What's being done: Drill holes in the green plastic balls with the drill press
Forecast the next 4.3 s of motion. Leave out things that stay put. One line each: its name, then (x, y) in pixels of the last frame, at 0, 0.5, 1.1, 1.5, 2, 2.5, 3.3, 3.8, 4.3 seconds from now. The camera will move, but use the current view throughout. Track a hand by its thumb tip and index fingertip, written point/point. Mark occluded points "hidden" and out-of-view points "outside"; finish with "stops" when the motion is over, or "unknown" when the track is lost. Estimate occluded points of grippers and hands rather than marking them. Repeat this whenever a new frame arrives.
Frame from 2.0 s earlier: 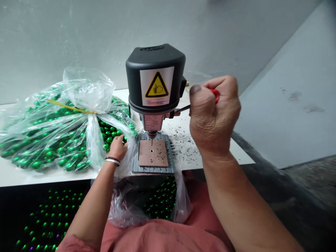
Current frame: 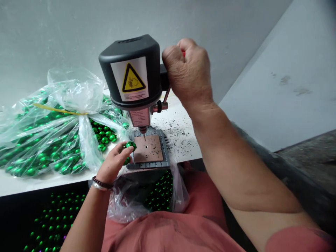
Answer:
drill press lever with red knob: (182, 55) (185, 55) (185, 56) (190, 111) (185, 131) (180, 140) (187, 95) (188, 97) (184, 69)
green plastic ball: (131, 146) (142, 144) (146, 144) (146, 145) (146, 145) (146, 145) hidden hidden hidden
green plastic ball: (127, 160) hidden hidden hidden hidden hidden (128, 158) (134, 150) (141, 144)
left hand: (133, 146)/(132, 144) (145, 146)/(143, 142) (149, 147)/(145, 147) (150, 148)/(145, 149) (149, 148)/(145, 148) (149, 148)/(145, 147) (142, 159)/(139, 158) (140, 153)/(132, 144) (144, 145)/(141, 139)
right hand: (168, 46)/(180, 63) (169, 42)/(183, 61) (169, 44)/(183, 63) (176, 103)/(184, 112) (174, 125)/(176, 126) (171, 135)/(173, 133) (170, 88)/(176, 96) (174, 92)/(177, 96) (169, 63)/(178, 75)

